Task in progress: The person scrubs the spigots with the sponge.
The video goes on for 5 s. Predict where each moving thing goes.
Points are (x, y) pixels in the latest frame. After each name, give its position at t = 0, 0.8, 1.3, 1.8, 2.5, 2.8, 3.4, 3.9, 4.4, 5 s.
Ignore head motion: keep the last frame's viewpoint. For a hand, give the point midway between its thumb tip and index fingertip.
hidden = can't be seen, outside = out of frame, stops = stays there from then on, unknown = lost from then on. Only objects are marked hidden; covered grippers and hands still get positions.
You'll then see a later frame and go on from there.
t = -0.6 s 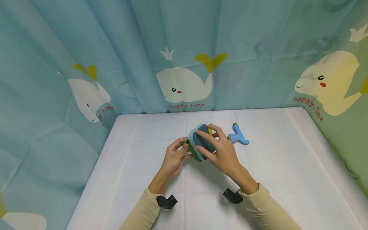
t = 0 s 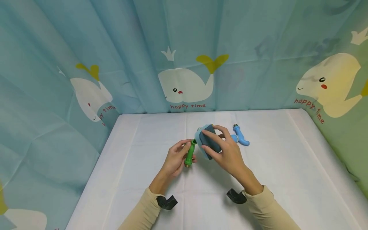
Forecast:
green spigot: (190, 153) (193, 152) (191, 150) (192, 149) (184, 140) (184, 140) (184, 142) (187, 146) (189, 147) (193, 152)
blue sponge with dark handle: (208, 141) (207, 138) (207, 137) (209, 136) (206, 149) (206, 148) (212, 146) (211, 143) (207, 144) (213, 144)
left hand: (192, 142) (192, 145) (191, 144) (191, 144) (181, 137) (183, 135) (184, 141) (189, 144) (190, 144) (194, 149)
right hand: (203, 141) (201, 141) (201, 139) (202, 139) (200, 150) (201, 149) (208, 147) (206, 144) (201, 145) (204, 146)

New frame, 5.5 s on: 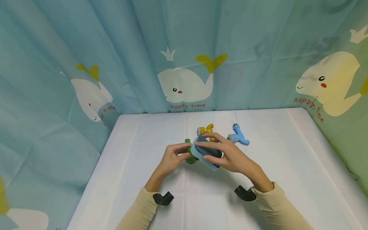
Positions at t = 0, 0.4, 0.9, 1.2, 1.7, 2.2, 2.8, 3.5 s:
green spigot: (190, 153) (193, 149) (192, 148) (194, 153) (193, 152) (181, 141) (182, 135) (181, 136)
blue sponge with dark handle: (206, 153) (206, 149) (208, 147) (211, 148) (208, 151) (225, 153) (247, 154) (265, 137)
left hand: (193, 151) (191, 144) (189, 142) (193, 145) (192, 146) (179, 137) (180, 132) (170, 132)
right hand: (202, 151) (201, 148) (201, 149) (204, 148) (203, 151) (221, 151) (243, 150) (261, 132)

